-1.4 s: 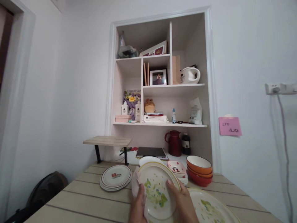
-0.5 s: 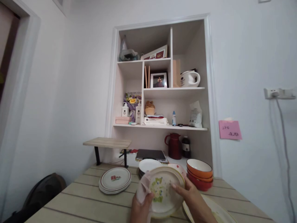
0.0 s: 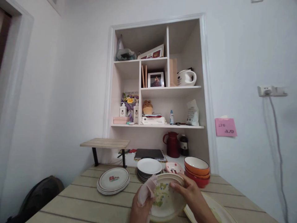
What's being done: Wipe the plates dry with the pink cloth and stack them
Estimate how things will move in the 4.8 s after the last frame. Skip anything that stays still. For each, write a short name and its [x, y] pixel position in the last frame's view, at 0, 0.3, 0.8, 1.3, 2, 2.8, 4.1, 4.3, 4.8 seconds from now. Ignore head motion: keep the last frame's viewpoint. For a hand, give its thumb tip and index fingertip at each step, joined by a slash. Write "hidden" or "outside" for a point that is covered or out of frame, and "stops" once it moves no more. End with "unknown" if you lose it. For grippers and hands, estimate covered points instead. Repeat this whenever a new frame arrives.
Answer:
round yellow-rimmed plate with green pattern: [165, 197] [161, 196] [155, 187] [151, 187] [166, 198] [157, 190] [164, 194] [165, 196] [161, 196]
pink cloth: [146, 191] [141, 187] [136, 189] [131, 189] [144, 189] [138, 187] [143, 189] [144, 190] [140, 186]
left hand: [155, 196]/[152, 186] [150, 190]/[148, 181] [146, 186]/[147, 183] [143, 186]/[142, 182] [151, 195]/[148, 178] [147, 188]/[154, 184] [150, 193]/[148, 187] [152, 194]/[150, 188] [149, 192]/[147, 181]
right hand: [171, 183]/[168, 177] [168, 181]/[167, 173] [168, 181]/[168, 175] [161, 188]/[157, 177] [173, 186]/[166, 177] [167, 181]/[169, 177] [171, 185]/[169, 174] [170, 186]/[170, 174] [171, 179]/[168, 173]

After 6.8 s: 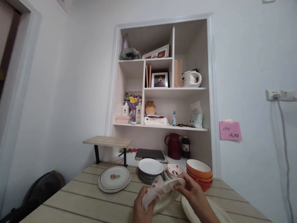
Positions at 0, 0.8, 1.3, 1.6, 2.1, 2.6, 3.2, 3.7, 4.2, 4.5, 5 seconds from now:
round yellow-rimmed plate with green pattern: [167, 195] [166, 197] [161, 189] [158, 185] [153, 185] [165, 195] [158, 190] [152, 186] [161, 192] [163, 194] [160, 192]
pink cloth: [153, 192] [148, 190] [142, 188] [139, 187] [133, 186] [143, 189] [135, 185] [133, 190] [138, 188] [141, 189] [138, 186]
left hand: [158, 195]/[154, 194] [154, 195]/[151, 188] unknown
right hand: [175, 186]/[176, 185] [176, 188]/[176, 187] [173, 182]/[168, 174] [170, 185]/[168, 173] [164, 184]/[161, 174] [174, 188]/[168, 177] [172, 180]/[166, 176] [165, 183]/[156, 179] [175, 182]/[173, 167] [173, 183]/[168, 173] [172, 181]/[169, 173]

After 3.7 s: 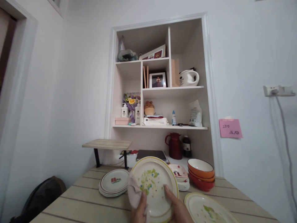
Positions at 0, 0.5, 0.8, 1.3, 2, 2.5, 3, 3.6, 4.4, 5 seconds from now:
round yellow-rimmed plate with green pattern: [154, 188] [163, 194] [165, 197] [162, 195] [156, 190] [161, 193] [162, 199] [158, 194] [165, 201] [161, 198]
pink cloth: [134, 193] [139, 191] [142, 192] [139, 189] [137, 190] [140, 189] [141, 189] [138, 191] [142, 189] [139, 190]
left hand: [146, 191]/[147, 190] [149, 196]/[145, 189] [150, 197]/[146, 189] [149, 189]/[146, 181] [148, 189]/[150, 185] [151, 191]/[149, 185] [150, 192]/[147, 181] [149, 192]/[152, 188] [152, 195]/[149, 185] [149, 191]/[150, 186]
right hand: [166, 185]/[158, 181] [177, 183]/[175, 168] [174, 185]/[169, 175] [173, 182]/[170, 175] [168, 186]/[159, 183] [176, 181]/[173, 169] [174, 182]/[168, 176] [169, 188]/[160, 185] [174, 185]/[171, 173] [172, 186]/[172, 180]

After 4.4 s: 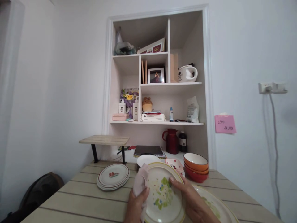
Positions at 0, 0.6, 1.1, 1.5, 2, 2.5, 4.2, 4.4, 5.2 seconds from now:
round yellow-rimmed plate with green pattern: [161, 193] [158, 190] [155, 185] [157, 186] [157, 188] [155, 186] [158, 192] [156, 196] [151, 195]
pink cloth: [140, 182] [137, 183] [137, 183] [136, 182] [136, 180] [135, 180] [143, 187] [147, 187] [156, 195]
left hand: [149, 187]/[146, 179] [146, 184]/[147, 179] [147, 185]/[153, 181] [147, 184]/[144, 176] [145, 182]/[143, 177] [147, 182]/[140, 176] [141, 182]/[135, 174] [140, 192]/[142, 180] [158, 199]/[164, 184]
right hand: [171, 178]/[167, 167] [168, 179]/[168, 174] [167, 179]/[168, 174] [172, 175]/[167, 166] [170, 176]/[168, 169] [170, 179]/[166, 175] [168, 186]/[162, 187] [167, 186]/[159, 188] unknown

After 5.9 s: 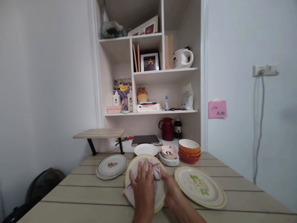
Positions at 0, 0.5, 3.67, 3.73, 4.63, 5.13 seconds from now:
round yellow-rimmed plate with green pattern: [146, 181] [149, 177] [154, 181] [154, 181] [151, 173] [148, 172]
pink cloth: [148, 177] [142, 173] hidden [134, 179] [138, 184] [130, 177]
left hand: [147, 177]/[152, 165] [139, 175]/[140, 168] unknown
right hand: [157, 168]/[151, 168] [162, 166]/[153, 166] [163, 163]/[160, 161] [163, 163]/[160, 161] [166, 164]/[168, 161] [159, 169]/[157, 160]

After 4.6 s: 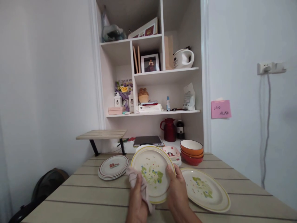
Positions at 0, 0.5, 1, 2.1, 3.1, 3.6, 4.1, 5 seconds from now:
round yellow-rimmed plate with green pattern: [152, 174] [148, 173] [156, 178] [146, 172] [152, 177] [149, 172] [154, 181] [152, 177]
pink cloth: [139, 185] [131, 178] [139, 178] [129, 180] [134, 181] [134, 182] [132, 178] [136, 181]
left hand: [144, 173]/[146, 169] [139, 170]/[135, 164] [146, 176]/[143, 170] [137, 171]/[134, 164] [139, 171]/[138, 166] [142, 173]/[140, 168] [141, 174]/[138, 166] [142, 174]/[145, 170]
right hand: [167, 165]/[168, 162] [159, 170]/[158, 161] [165, 165]/[163, 161] [155, 173]/[153, 164] [160, 169]/[160, 164] [157, 169]/[154, 167] [162, 168]/[158, 162] [163, 168]/[161, 166]

